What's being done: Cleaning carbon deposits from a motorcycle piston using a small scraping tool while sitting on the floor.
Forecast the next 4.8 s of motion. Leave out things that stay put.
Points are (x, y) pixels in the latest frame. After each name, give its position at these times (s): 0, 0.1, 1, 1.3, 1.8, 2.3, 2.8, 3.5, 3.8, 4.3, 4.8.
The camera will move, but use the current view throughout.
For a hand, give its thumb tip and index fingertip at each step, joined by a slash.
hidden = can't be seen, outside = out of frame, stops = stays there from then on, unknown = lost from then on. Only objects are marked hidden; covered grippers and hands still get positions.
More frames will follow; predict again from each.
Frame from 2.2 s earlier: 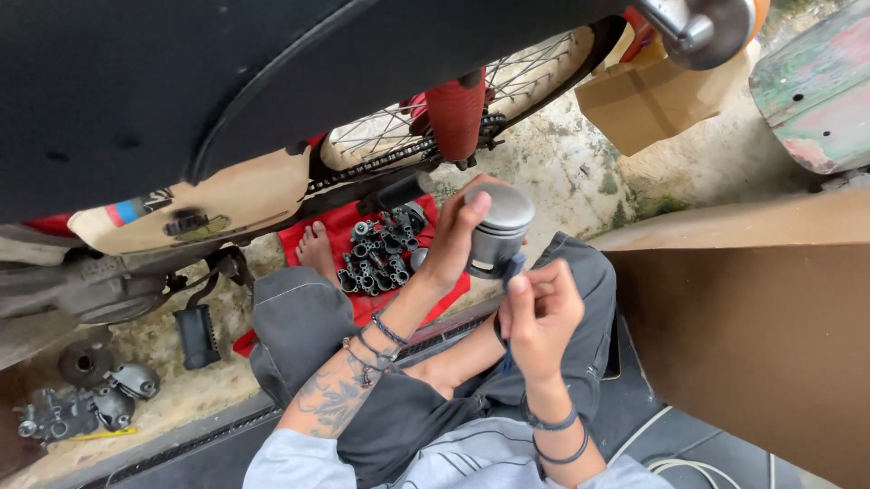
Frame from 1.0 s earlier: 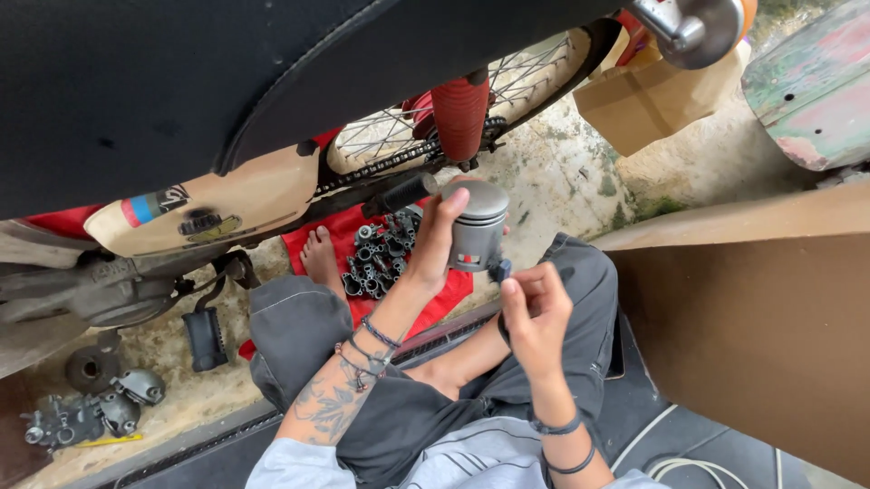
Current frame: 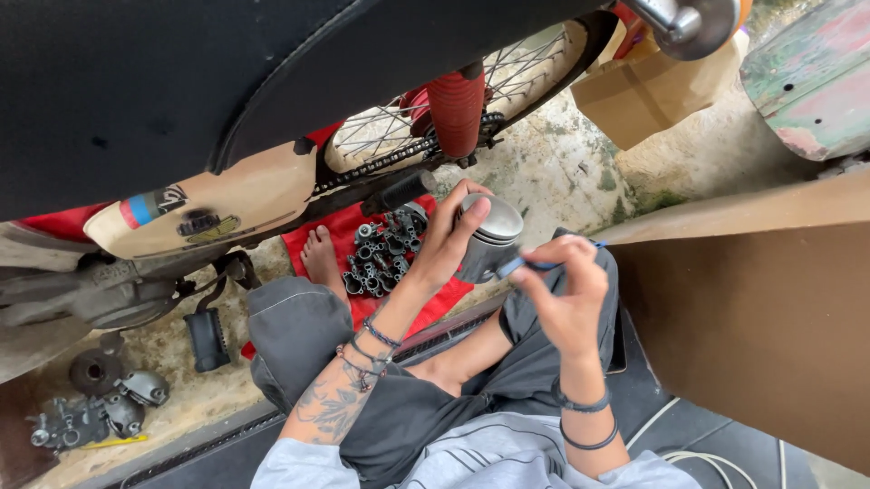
gray metal piston: (489, 239) (488, 240) (493, 233) (489, 226) (483, 230) (476, 226) (484, 228) (475, 233) (473, 244) (445, 243) (447, 243)
small blue-handled brush: (533, 262) (549, 253) (552, 256) (534, 257) (531, 262) (502, 289) (514, 273) (499, 278) (615, 328) (601, 387) (605, 384)
left hand: (482, 202)/(493, 202) (485, 203)/(494, 203) (501, 215)/(489, 194) (504, 214)/(493, 184) (497, 214)/(488, 196) (481, 193)/(494, 184) (513, 212)/(501, 182) (500, 205)/(499, 186) (486, 225)/(492, 205) (436, 213)/(460, 206) (438, 211)/(462, 203)
right hand: (509, 272)/(526, 255) (527, 258)/(542, 244) (528, 259)/(544, 247) (512, 259)/(529, 250) (505, 261)/(523, 250) (482, 292)/(492, 280) (520, 278)/(529, 258) (506, 283)/(506, 273) (588, 316)/(610, 307) (594, 389)/(604, 379) (596, 388)/(607, 371)

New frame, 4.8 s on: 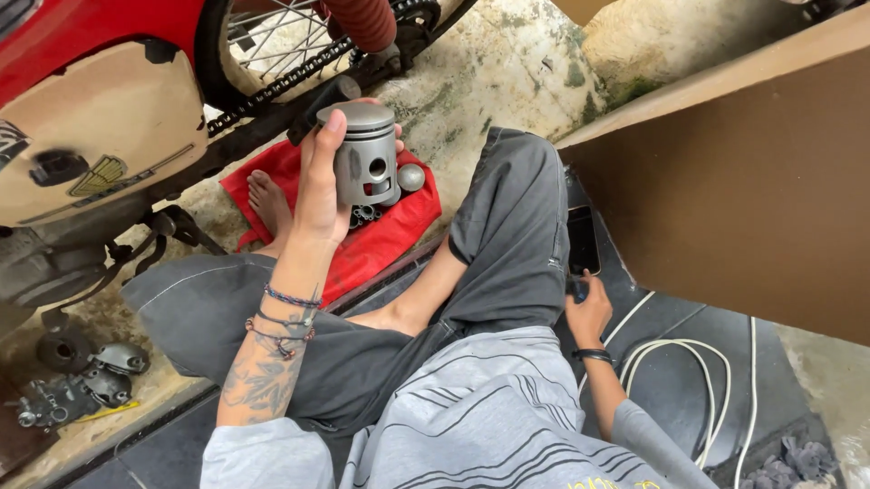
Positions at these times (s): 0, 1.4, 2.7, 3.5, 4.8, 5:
gray metal piston: (363, 153) (400, 153) (403, 152) (379, 148) (390, 149) (392, 145)
small blue-handled brush: (579, 289) (457, 180) (518, 208) (614, 208) (592, 230) (591, 228)
left hand: (338, 113)/(377, 105) (422, 145)/(406, 105) (423, 132)/(408, 103) (387, 121)/(387, 97) (401, 119)/(398, 96) (401, 114)/(399, 91)
right hand: (571, 295)/(581, 277) (435, 203)/(450, 171) (514, 209)/(527, 190) (579, 201)/(598, 202) (561, 245)/(599, 221) (564, 246)/(603, 218)

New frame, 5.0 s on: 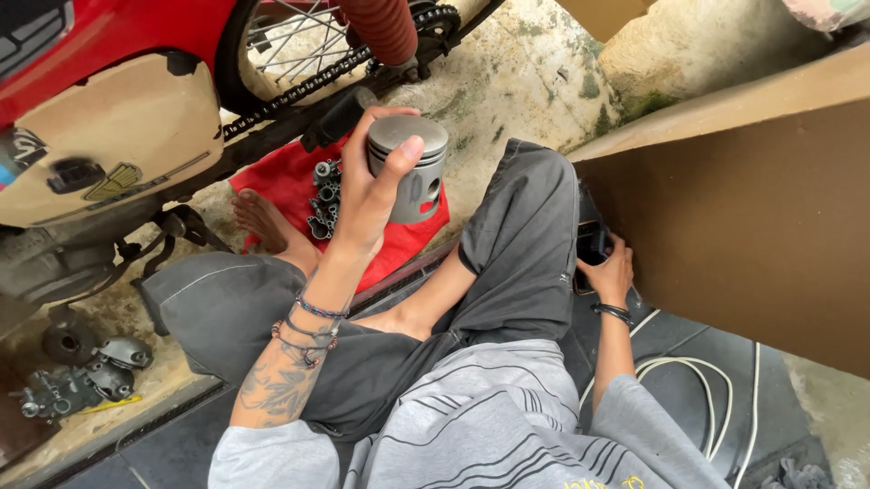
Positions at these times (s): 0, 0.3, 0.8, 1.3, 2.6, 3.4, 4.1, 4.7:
gray metal piston: (409, 168) (414, 154) (406, 152) (414, 146) (460, 132) (459, 121) (468, 120) (470, 117)
small blue-handled brush: (600, 243) (573, 202) (465, 165) (492, 148) (498, 171) (479, 182) (487, 159) (508, 128)
left hand: (420, 139)/(419, 113) (422, 126)/(418, 108) (399, 113)/(418, 96) (424, 125)/(416, 88) (472, 110)/(483, 85) (483, 108)/(477, 78) (471, 104)/(489, 77) (474, 101)/(495, 68)
right hand: (572, 260)/(612, 234) (594, 204)/(579, 202) (426, 200)/(473, 159) (456, 163)/(493, 145) (503, 181)/(510, 150) (482, 189)/(488, 159) (488, 168)/(488, 138) (509, 134)/(515, 99)

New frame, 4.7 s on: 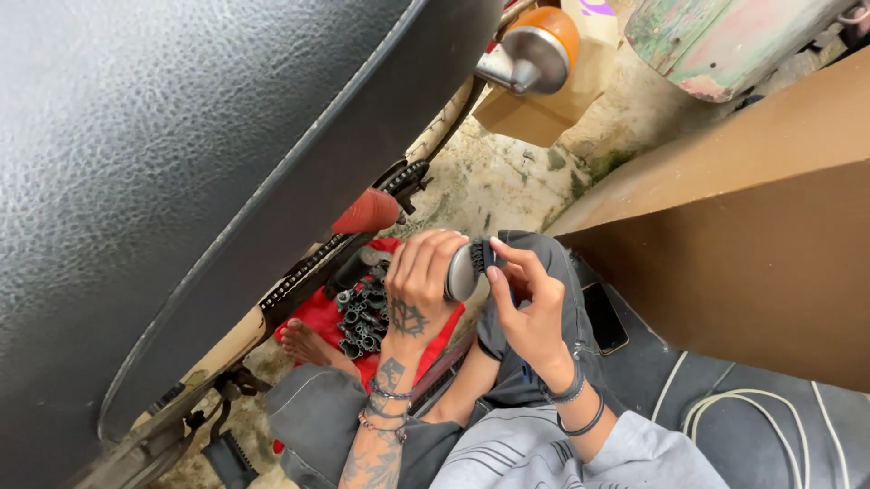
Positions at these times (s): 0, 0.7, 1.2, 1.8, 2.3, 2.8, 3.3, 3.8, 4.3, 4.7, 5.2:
gray metal piston: (459, 272) (444, 256) (454, 266) (448, 262) (440, 263) (444, 270) (451, 272) (450, 281) (442, 278) (441, 276) (449, 279)
small blue-handled brush: (492, 265) (464, 294) (474, 274) (483, 266) (477, 286) (477, 286) (484, 261) (479, 264) (468, 284) (469, 271) (472, 271)
left hand: (459, 255)/(469, 237) (454, 242)/(444, 226) (456, 252)/(464, 235) (443, 245)/(454, 228) (433, 244)/(447, 227) (444, 250)/(451, 236) (448, 253)/(461, 240) (448, 259)/(460, 247) (438, 258)/(446, 247) (440, 256)/(448, 242) (448, 267)/(459, 247)
right hand: (495, 269)/(491, 243) (466, 299)/(461, 275) (479, 280)/(475, 256) (489, 271)/(479, 249) (485, 291)/(476, 268) (485, 294)/(481, 269) (493, 268)/(487, 243) (488, 272)/(482, 249) (473, 290)/(466, 265) (478, 278)/(471, 253) (480, 278)/(475, 253)

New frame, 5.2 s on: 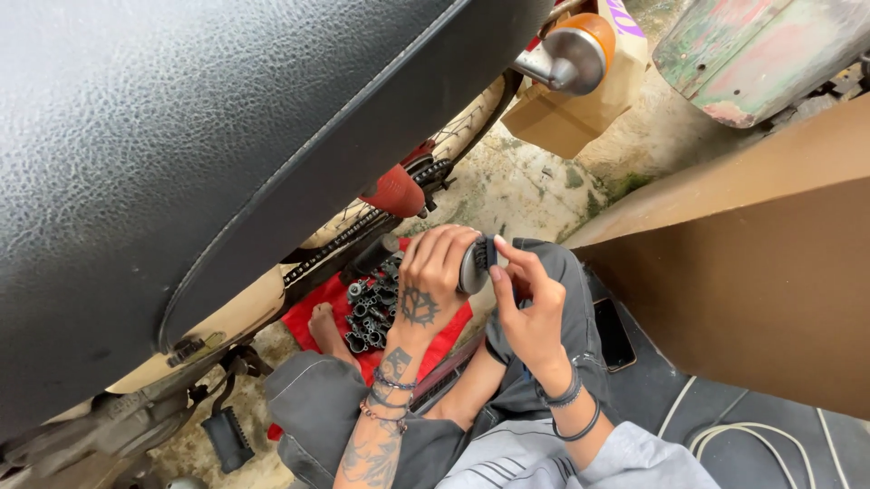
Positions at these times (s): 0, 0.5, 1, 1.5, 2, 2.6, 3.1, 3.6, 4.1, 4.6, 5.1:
gray metal piston: (469, 266) (470, 267) (453, 263) (443, 273) (444, 276) (461, 280) (457, 277) (451, 280) (448, 278) (462, 272) (467, 269)
small blue-handled brush: (492, 261) (489, 264) (473, 285) (463, 306) (467, 282) (474, 278) (510, 275) (502, 294) (486, 314) (505, 296) (509, 279)
left hand: (468, 256)/(482, 235) (471, 252)/(480, 234) (447, 249)/(455, 230) (435, 261)/(445, 241) (435, 269)/(442, 249) (457, 272)/(459, 252) (462, 269)/(467, 242) (453, 263)/(458, 248) (448, 264)/(455, 245) (460, 257)/(471, 240) (480, 250)/(477, 234)
right hand: (499, 268)/(496, 242) (497, 271)/(493, 247) (480, 292)/(474, 270) (470, 313)/(465, 295) (473, 288)/(467, 268) (480, 282)/(479, 260) (501, 271)/(501, 264) (492, 289)/(491, 287) (470, 312)/(474, 309) (493, 291)/(494, 289) (495, 272)/(494, 267)

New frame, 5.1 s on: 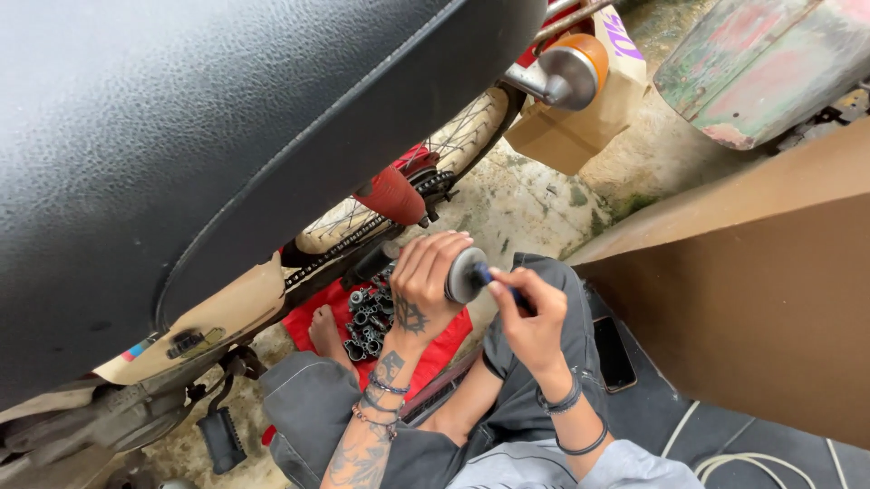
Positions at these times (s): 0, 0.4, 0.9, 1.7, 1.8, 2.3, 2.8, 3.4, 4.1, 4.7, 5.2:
gray metal piston: (462, 274) (463, 268) (469, 276) (450, 277) (450, 273) (440, 253) (441, 259) (443, 274) (434, 287) (430, 276) (449, 280)
small blue-handled brush: (504, 287) (498, 302) (526, 265) (499, 277) (484, 291) (488, 252) (497, 255) (506, 265) (480, 293) (476, 296) (497, 295)
left hand: (475, 257)/(473, 240) (466, 251)/(473, 234) (488, 279)/(477, 245) (470, 266)/(467, 236) (465, 263)/(464, 235) (406, 221)/(446, 217) (432, 237)/(455, 227) (438, 258)/(457, 240) (420, 271)/(452, 254) (418, 256)/(440, 237) (443, 266)/(453, 239)
right hand: (490, 280)/(489, 274) (485, 298)/(487, 294) (522, 258)/(519, 248) (476, 301)/(496, 276) (450, 328)/(474, 300) (470, 272)/(479, 254) (462, 280)/(487, 258) (472, 287)/(497, 268) (440, 329)/(468, 296) (431, 330)/(464, 304) (455, 326)/(486, 298)

